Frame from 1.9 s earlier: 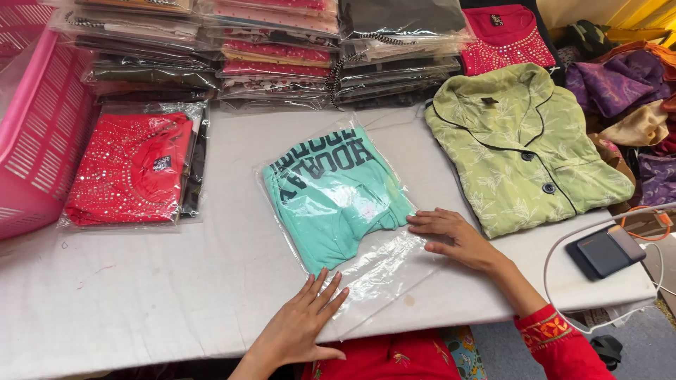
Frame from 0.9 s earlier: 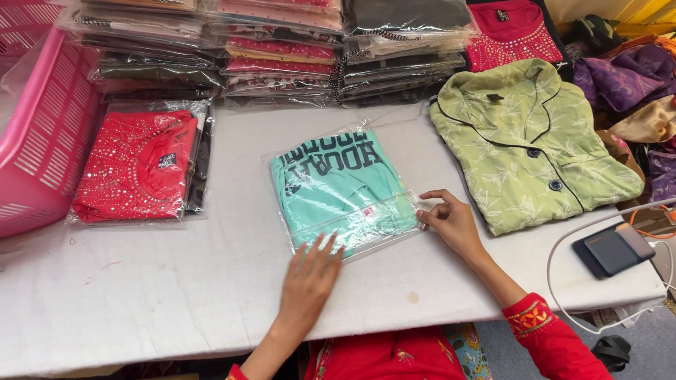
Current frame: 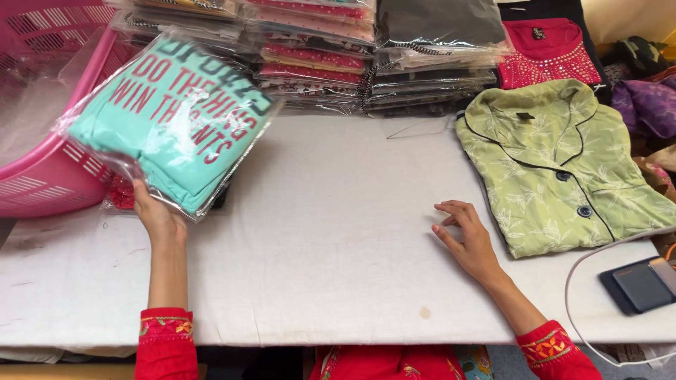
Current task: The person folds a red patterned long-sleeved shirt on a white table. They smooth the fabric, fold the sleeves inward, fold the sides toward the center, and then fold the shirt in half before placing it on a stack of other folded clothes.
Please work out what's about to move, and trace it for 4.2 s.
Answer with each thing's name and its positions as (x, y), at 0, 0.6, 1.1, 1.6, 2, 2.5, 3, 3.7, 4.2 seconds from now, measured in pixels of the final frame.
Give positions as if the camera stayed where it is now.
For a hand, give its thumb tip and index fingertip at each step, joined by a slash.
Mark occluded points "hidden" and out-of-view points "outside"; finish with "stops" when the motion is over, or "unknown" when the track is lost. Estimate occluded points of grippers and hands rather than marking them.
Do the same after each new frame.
teal printed garment in clear plastic bag: (169, 121) (183, 150) (189, 155) (186, 149) stops
left hand: (134, 181)/(149, 165) (195, 183)/(147, 210) (132, 159)/(123, 153) (115, 216)/(135, 182) (114, 188)/(112, 183) (117, 197)/(115, 180) (183, 147)/(158, 127) (213, 119)/(181, 104) (216, 120)/(181, 107)
right hand: (433, 228)/(435, 208) (431, 230)/(432, 210) (404, 229)/(406, 212) (225, 215)/(207, 189) (221, 201)/(202, 185) (207, 238)/(194, 194) (210, 223)/(199, 193) (211, 221)/(201, 193) (216, 222)/(205, 195)

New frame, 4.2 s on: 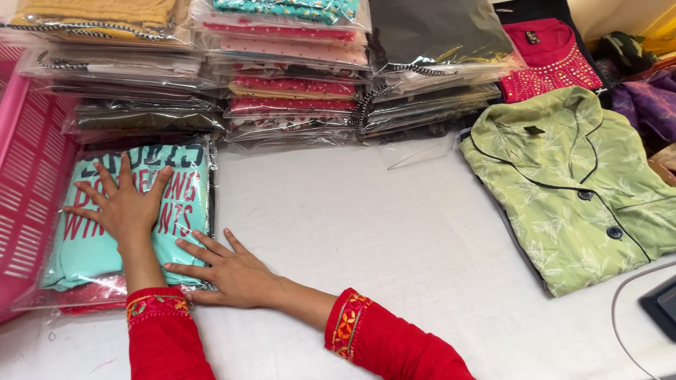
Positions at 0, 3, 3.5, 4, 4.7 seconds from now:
teal printed garment in clear plastic bag: (132, 214) (125, 232) stops
red shirt with black pattern: hidden hidden hidden outside (215, 353)
right hand: (187, 301)/(168, 268) (366, 255)/(358, 225) (365, 256)/(356, 226) (365, 256)/(358, 226) (340, 320)/(329, 311)

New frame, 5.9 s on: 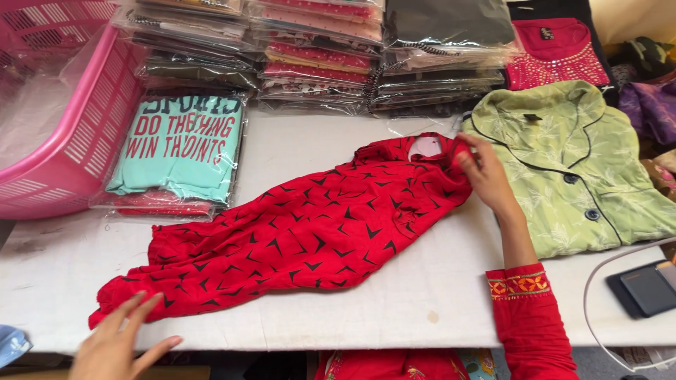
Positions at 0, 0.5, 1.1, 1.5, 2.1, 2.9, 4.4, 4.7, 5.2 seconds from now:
red shirt with black pattern: (312, 227) (308, 146) (339, 195) (333, 184) (300, 85) (297, 196) (302, 189) (310, 204) (297, 79)
left hand: (165, 341)/(142, 296) (96, 190)/(91, 193) (201, 261)/(188, 246) (230, 183)/(208, 159) (84, 136)/(72, 129) (248, 292)/(235, 256) (148, 343)/(129, 341) (139, 345)/(147, 317) (55, 82)/(60, 66)
right hand: (463, 158)/(462, 139) (549, 67)/(562, 57) (549, 161)/(549, 148) (466, 188)/(468, 167) (555, 114)/(557, 107) (457, 163)/(467, 134) (549, 174)/(542, 168) (558, 246)/(539, 223) (648, 45)/(655, 35)

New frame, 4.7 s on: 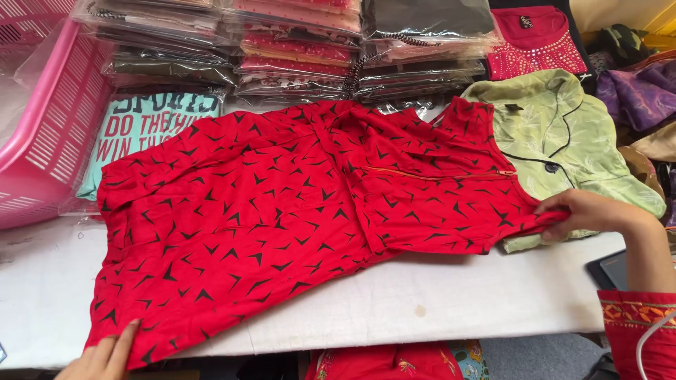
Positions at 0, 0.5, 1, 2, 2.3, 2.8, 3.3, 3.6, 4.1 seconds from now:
red shirt with black pattern: (301, 201) (284, 72) (300, 133) (328, 164) (329, 163) (340, 167) (341, 168) (341, 167) (346, 165)
left hand: (126, 354)/(133, 325) (20, 78)/(25, 60) (46, 241)/(66, 225) (118, 226)/(109, 217) (126, 253)/(89, 241) (150, 272)/(130, 252) (228, 216)/(225, 209) (261, 208)/(257, 186) (247, 262)/(237, 222)
right hand: (548, 235)/(529, 212) (631, 34)/(637, 24) (622, 170)/(628, 161) (560, 165)/(559, 164) (563, 168)/(575, 153) (563, 170)/(578, 149) (436, 189)/(438, 181) (436, 174)/(440, 164) (411, 231)/(414, 186)

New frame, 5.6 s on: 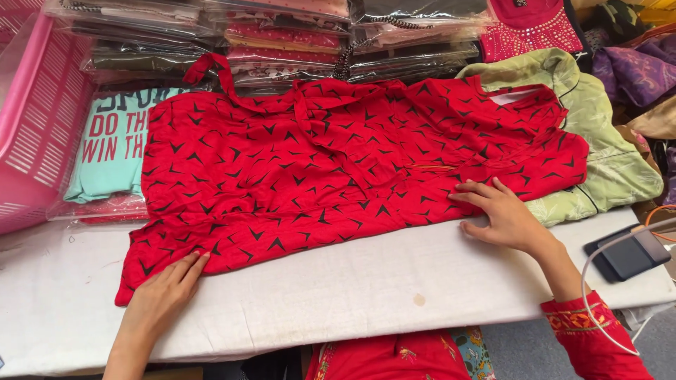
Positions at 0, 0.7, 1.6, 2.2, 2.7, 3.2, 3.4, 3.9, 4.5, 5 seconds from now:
red shirt with black pattern: (333, 166) (330, 162) (332, 193) (336, 190) (339, 192) (335, 188) (337, 187) (337, 192) (343, 208) (341, 201)
left hand: (191, 282)/(202, 251) (175, 266)/(192, 234) (211, 147)/(212, 131) (243, 113)/(256, 87) (288, 129)/(279, 114) (253, 125)/(258, 114) (268, 115)/(265, 100) (250, 159)/(237, 135) (219, 232)/(207, 210) (163, 136)/(159, 120)
right hand: (462, 227)/(451, 195) (514, 187)/(494, 169) (442, 127)/(439, 100) (408, 125)/(408, 105) (412, 126)/(413, 107) (433, 110)/(430, 96) (436, 109)/(433, 94) (453, 101)/(452, 87) (450, 108)/(445, 102) (432, 105)/(440, 96)

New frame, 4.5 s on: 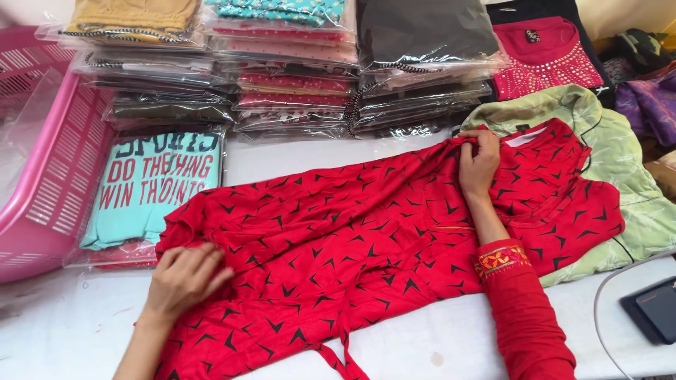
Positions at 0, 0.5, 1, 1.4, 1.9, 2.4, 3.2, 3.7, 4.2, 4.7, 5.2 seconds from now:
red shirt with black pattern: (359, 248) (356, 240) (357, 221) (353, 239) (356, 240) (355, 239) (349, 240) stops
left hand: (232, 274)/(221, 252) (179, 178)/(177, 162) (188, 144)/(187, 134) (191, 214)/(195, 196) (269, 224)/(260, 194) (342, 205)/(336, 164) (270, 203)/(257, 172) (282, 204)/(270, 177) (284, 206)/(272, 180) (287, 205)/(274, 179) (508, 217)/(509, 179)
right hand: (468, 142)/(463, 137) (449, 140)/(457, 131) (478, 136)/(480, 117) (521, 169)/(513, 161) (529, 181)/(520, 155) (375, 211)/(363, 182) (438, 166)/(438, 145) (536, 158)/(525, 152) (536, 122)/(545, 124) (570, 131)/(568, 125) (592, 148)/(578, 139)

